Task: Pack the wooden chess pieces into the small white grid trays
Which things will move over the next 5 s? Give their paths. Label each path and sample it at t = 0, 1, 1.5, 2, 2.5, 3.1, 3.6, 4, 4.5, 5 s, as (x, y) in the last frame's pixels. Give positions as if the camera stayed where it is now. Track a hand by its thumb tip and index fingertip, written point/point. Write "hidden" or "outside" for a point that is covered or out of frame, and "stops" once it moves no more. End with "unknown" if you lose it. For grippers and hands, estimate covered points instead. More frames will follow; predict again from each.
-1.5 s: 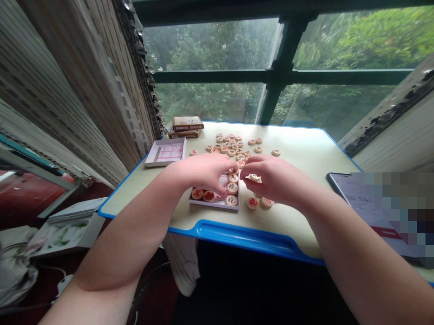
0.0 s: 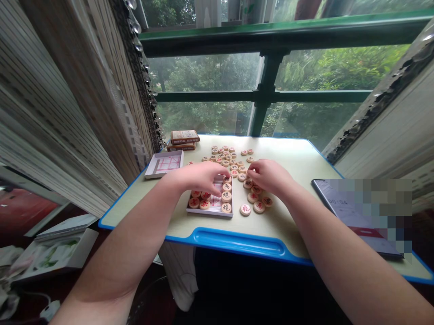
white grid tray with chess pieces: (210, 199) (210, 199) (210, 199) (210, 199) (210, 199) (215, 191) stops
round wooden chess piece with dark marking: (227, 208) (227, 208) (227, 208) (227, 208) (227, 208) (227, 208) (232, 200) stops
left hand: (220, 193)/(230, 178) (225, 184)/(227, 179) (222, 181)/(226, 179) (222, 182)/(226, 178) (219, 175)/(223, 175) (218, 171)/(223, 172) (221, 170)/(225, 171) (225, 175)/(230, 169) (220, 170)/(227, 166) (209, 169)/(216, 167)
right hand: (250, 171)/(249, 175) (250, 171)/(250, 175) (250, 179)/(249, 179) (244, 186)/(247, 184) (257, 186)/(256, 185) (256, 189)/(251, 181) (237, 204)/(237, 197) (233, 202)/(236, 197) (244, 190)/(248, 186) (251, 176)/(244, 176)

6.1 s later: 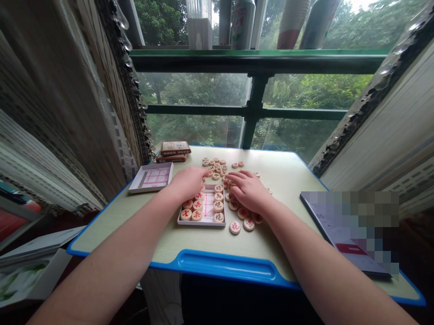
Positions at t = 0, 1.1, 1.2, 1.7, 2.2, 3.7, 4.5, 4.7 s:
left hand: (201, 179)/(209, 177) (207, 160)/(212, 170) (202, 157)/(211, 168) (199, 150)/(211, 169) (209, 154)/(217, 173) (211, 170)/(201, 180) (211, 173)/(199, 179) (209, 174)/(198, 179)
right hand: (231, 185)/(224, 178) (244, 180)/(240, 179) (247, 180)/(243, 177) (240, 184)/(233, 181) (246, 182)/(238, 180) (221, 220)/(216, 218) (223, 220)/(216, 223) (224, 219)/(217, 223)

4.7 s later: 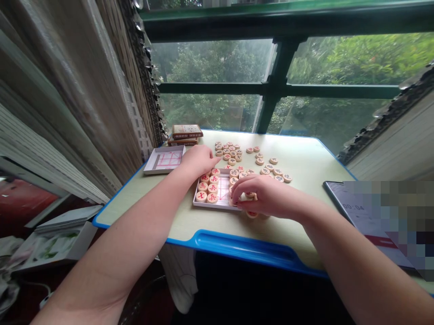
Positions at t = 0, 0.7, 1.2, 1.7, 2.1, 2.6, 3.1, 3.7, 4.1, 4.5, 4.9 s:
left hand: (224, 158)/(211, 163) (205, 161)/(215, 159) (216, 165)/(230, 169) (213, 168)/(226, 170) (227, 165)/(226, 163) (226, 168)/(225, 165) (230, 166)/(227, 165) (227, 158)/(223, 162) (233, 172)/(225, 171) (233, 172)/(225, 173) (228, 180)/(223, 176)
right hand: (242, 204)/(234, 207) (245, 184)/(240, 187) (248, 168)/(240, 165) (262, 171)/(250, 164) (289, 169)/(278, 160) (257, 174)/(249, 176) (245, 183)/(246, 181) (266, 171)/(253, 171) (261, 170)/(251, 172) stops

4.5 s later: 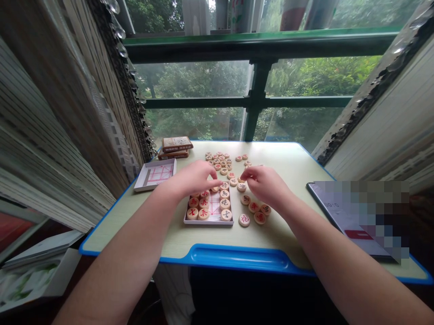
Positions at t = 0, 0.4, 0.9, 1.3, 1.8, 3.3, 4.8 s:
left hand: (223, 182)/(216, 184) (219, 190)/(214, 186) (217, 189)/(214, 190) (219, 183)/(215, 187) (209, 168)/(208, 171) (219, 176)/(209, 186) (220, 181)/(220, 181)
right hand: (250, 178)/(241, 181) (248, 178)/(241, 182) (248, 178)/(241, 182) (247, 178)/(241, 182) (246, 180)/(241, 181) (238, 170)/(240, 171) (223, 183)/(215, 178)

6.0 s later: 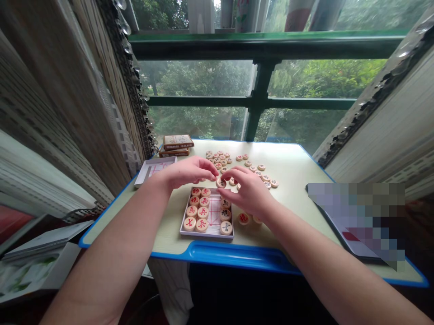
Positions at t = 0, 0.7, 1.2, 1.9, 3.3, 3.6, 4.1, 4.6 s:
wooden chess piece with black character: (221, 182) (213, 196) (213, 199) (212, 195) (216, 194) stops
left hand: (215, 178)/(219, 177) (212, 171)/(216, 168) (212, 167)/(213, 165) (209, 159)/(211, 159) (205, 193)/(206, 193) (207, 193)/(209, 190) (207, 185)/(211, 183) (211, 187)/(206, 191)
right hand: (219, 188)/(221, 182) (210, 201)/(215, 195) (212, 203)/(215, 196) (212, 199)/(215, 195) (220, 183)/(219, 189) (222, 183)/(221, 188) (243, 171)/(241, 178) (244, 194)/(249, 195)

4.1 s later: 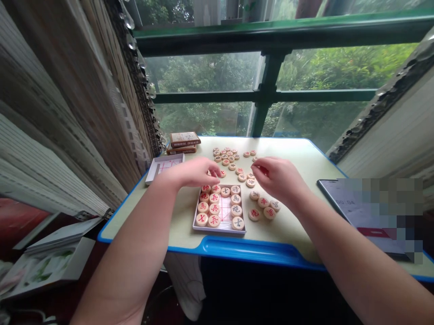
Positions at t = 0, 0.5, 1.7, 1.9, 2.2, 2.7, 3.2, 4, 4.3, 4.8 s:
wooden chess piece with black character: hidden hidden hidden hidden hidden hidden (251, 180) (251, 174) (238, 185) (230, 196)
left hand: (218, 182)/(221, 180) (221, 183)/(217, 187) (230, 184)/(225, 185) (229, 182)/(224, 183) (230, 181)/(224, 184) (223, 170)/(215, 171) (216, 171)/(214, 172) (229, 177)/(216, 185) (230, 179)/(219, 187) (231, 177)/(219, 187)
right hand: (255, 168)/(251, 174) (255, 190)/(260, 192) (256, 199)/(250, 192) (253, 194)/(252, 189) (248, 191)/(249, 183) (261, 174)/(254, 170) (249, 179)/(249, 177) (250, 178)/(249, 174) (239, 189)/(237, 186) (233, 196)/(229, 194)

